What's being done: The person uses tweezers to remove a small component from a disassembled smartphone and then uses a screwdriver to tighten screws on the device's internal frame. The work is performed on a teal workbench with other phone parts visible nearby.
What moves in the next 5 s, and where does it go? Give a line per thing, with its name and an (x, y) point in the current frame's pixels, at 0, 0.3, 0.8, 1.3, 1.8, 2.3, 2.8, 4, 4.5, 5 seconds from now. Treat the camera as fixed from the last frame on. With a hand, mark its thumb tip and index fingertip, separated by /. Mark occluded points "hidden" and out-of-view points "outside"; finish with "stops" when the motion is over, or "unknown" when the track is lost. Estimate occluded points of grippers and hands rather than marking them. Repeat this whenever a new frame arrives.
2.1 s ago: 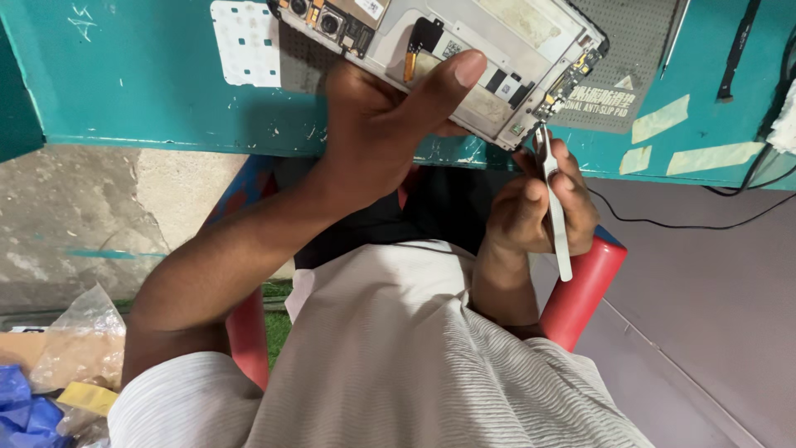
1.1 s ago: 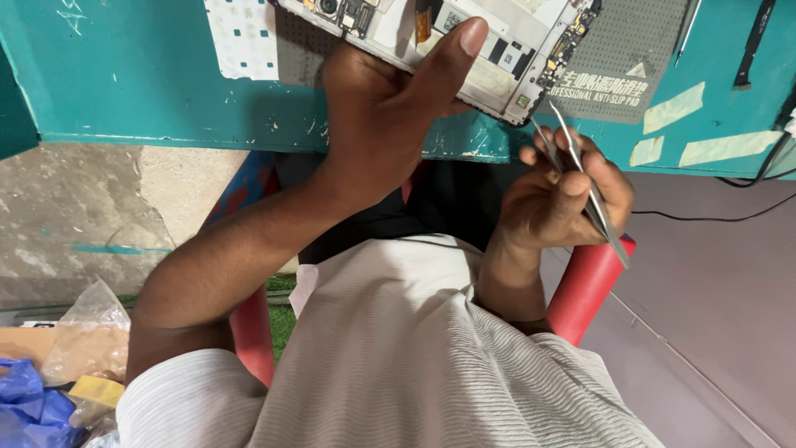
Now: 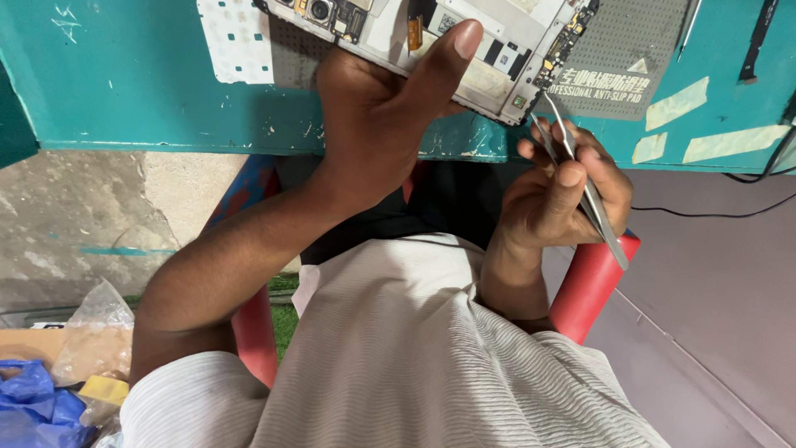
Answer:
disassembled smartphone frame: (438, 19) (436, 19) (419, 11) (419, 18) (413, 22) (411, 39) (408, 30) (423, 34) outside outside
metal tweezers: (586, 187) (588, 185) (692, 96) (621, 19) stops
small black circuit board: (563, 47) (564, 49) (564, 31) (585, 41) (590, 55) (590, 65) (593, 58) (597, 69) (572, 31) (566, 27)
left hand: (464, 48)/(474, 70) (465, 44)/(471, 73) (448, 40)/(458, 42) (469, 66)/(464, 70) (473, 68)/(463, 106) (481, 88)/(477, 75) (482, 80)/(473, 93) (481, 86)/(471, 94) (470, 32)/(462, 54) (467, 31)/(463, 42)
right hand: (576, 175)/(594, 151) (578, 175)/(594, 151) (690, 38)/(692, 38) (624, 28)/(662, 25) (578, 123)/(567, 109) (571, 101)/(567, 107) (571, 96)/(560, 110) (576, 85)/(554, 119) (557, 79)/(543, 83) (545, 68)/(547, 75)

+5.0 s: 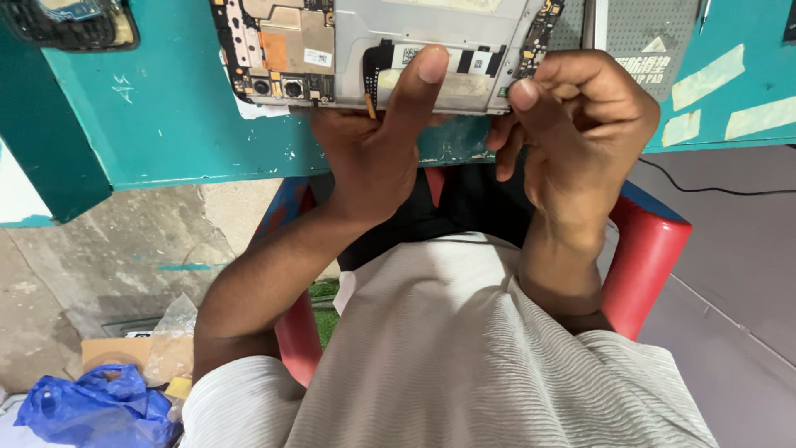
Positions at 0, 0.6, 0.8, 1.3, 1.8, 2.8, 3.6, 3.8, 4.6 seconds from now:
disassembled smartphone frame: (383, 35) (381, 36) (381, 36) (384, 33) (373, 31) outside outside outside outside
small black circuit board: (539, 39) (545, 43) (544, 41) (630, 29) (645, 31) outside outside outside outside
left hand: (429, 67)/(434, 74) (424, 67)/(432, 73) (426, 69)/(431, 72) (422, 67)/(436, 70) (423, 59)/(430, 52) (440, 17)/outside (480, 6)/(401, 25) outside outside
right hand: (525, 80)/(527, 87) (529, 78)/(569, 67) (524, 72)/(553, 76) (665, 59)/(659, 41) (711, 49)/(682, 33) (656, 21)/outside outside outside outside

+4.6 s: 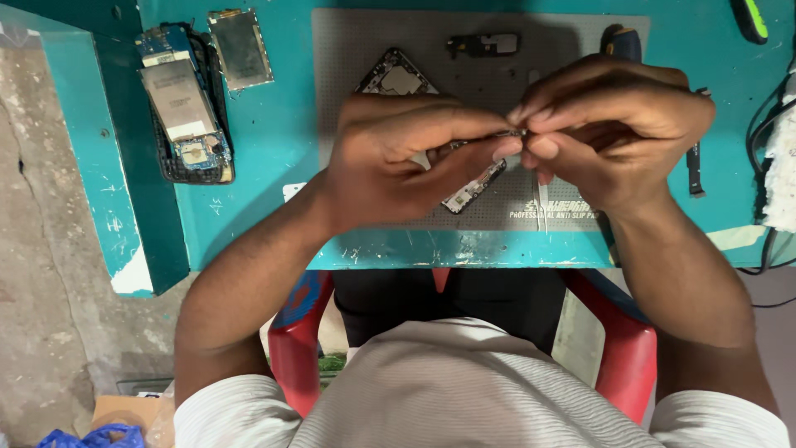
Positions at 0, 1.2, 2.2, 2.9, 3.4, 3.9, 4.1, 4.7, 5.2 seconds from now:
small black circuit board: (507, 132) (513, 137) (513, 146) (506, 132) (503, 131) (501, 125) (501, 119) (496, 108) (495, 112)
left hand: (504, 154)/(511, 130) (501, 155)/(509, 154) (499, 165)/(509, 164) (497, 145)/(504, 145) (498, 141)/(505, 141) (494, 139)/(500, 136) (490, 129)/(496, 126) (489, 125)/(494, 129) (482, 135)/(496, 132)
right hand: (529, 130)/(544, 115) (523, 137)/(547, 112) (506, 148)/(540, 128) (507, 137)/(548, 110) (507, 133)/(533, 120) (502, 131)/(525, 117) (499, 116)/(526, 112) (534, 116)/(520, 108) (509, 112)/(524, 105)

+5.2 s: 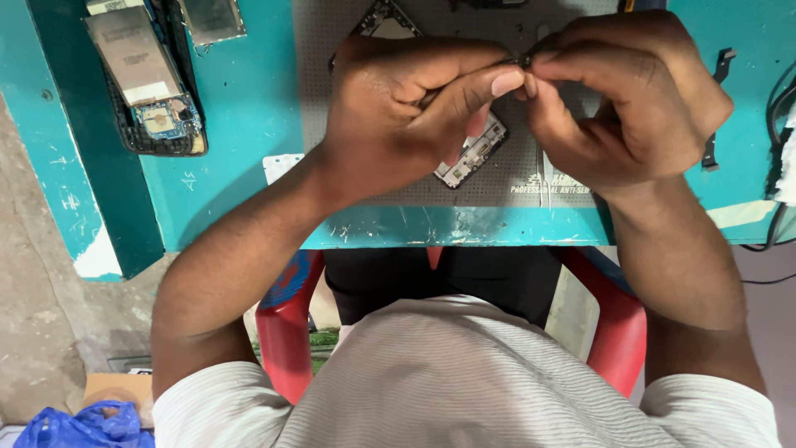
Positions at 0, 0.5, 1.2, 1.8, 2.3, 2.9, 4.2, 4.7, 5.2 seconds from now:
small black circuit board: (519, 61) (522, 77) (526, 76) (518, 87) (514, 83) (507, 74) hidden hidden hidden
left hand: (504, 88)/(518, 87) (511, 95)/(524, 76) (516, 95)/(528, 71) (512, 107)/(514, 77) (508, 106)/(511, 78) (492, 87)/(513, 69) (397, 7)/outside unknown
right hand: (533, 64)/(554, 53) (512, 66)/(555, 64) (525, 65)/(562, 61) (515, 83)/(547, 89) (510, 75)/(542, 84) (539, 70)/(528, 81) (585, 51)/(595, 36) (584, 46)/(591, 32) (593, 47)/(601, 40)

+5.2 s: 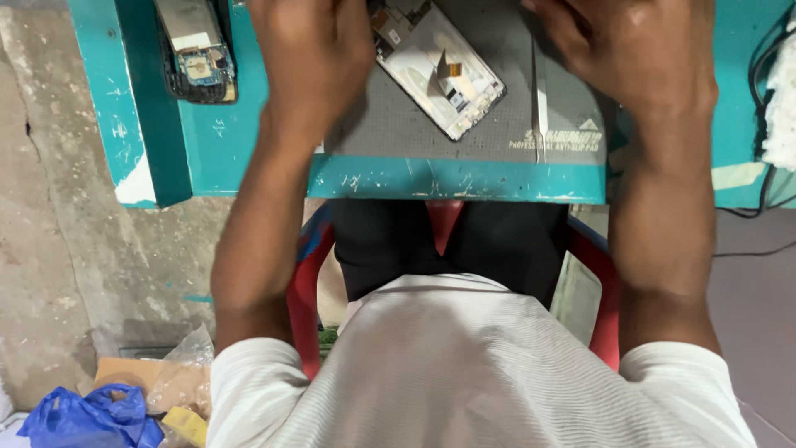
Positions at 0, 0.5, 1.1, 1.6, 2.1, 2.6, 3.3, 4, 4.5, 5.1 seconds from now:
disassembled smartphone frame: (432, 59) (432, 59) (432, 59) (467, 89) (425, 97) (427, 99) (431, 84) (435, 110) (443, 137) (458, 118)
right hand: (568, 15)/(574, 9) (451, 161)/(553, 73) (452, 146)/(568, 101) (458, 154)/(571, 141) (426, 186)/(532, 162) (433, 188)/(519, 132) (428, 187)/(476, 127) (448, 212)/(472, 169) (546, 113)/(563, 100) (592, 102)/(611, 82)

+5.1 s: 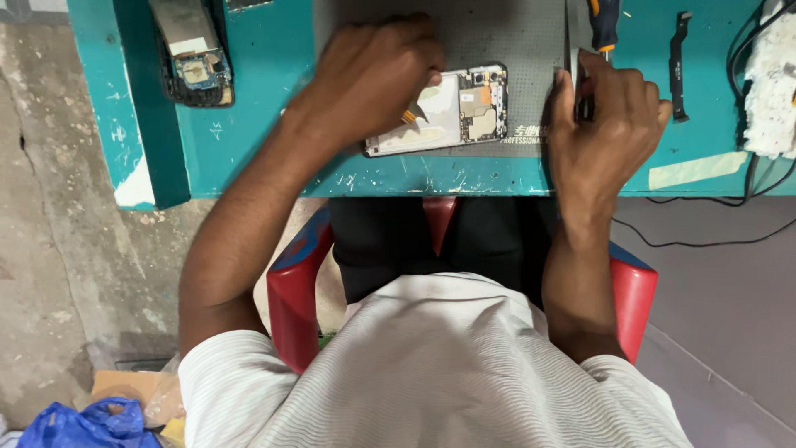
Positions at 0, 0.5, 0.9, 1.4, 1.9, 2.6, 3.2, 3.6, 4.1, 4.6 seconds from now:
disassembled smartphone frame: (435, 112) (433, 98) (435, 90) (453, 103) (481, 50) (469, 41) (468, 45) (467, 44) (466, 46) (461, 41)
left hand: (433, 76)/(428, 71) (442, 87)/(444, 52) (440, 132)/(447, 39) (469, 108)/(457, 52) (461, 49)/(477, 31) (440, 49)/(448, 53) (440, 53)/(444, 56) (439, 50)/(437, 58) (438, 54)/(434, 62) (431, 47)/(448, 36)
right hand: (565, 88)/(582, 67) (550, 69)/(574, 43) (485, 85)/(513, 44) (494, 103)/(530, 69) outside outside outside outside outside outside

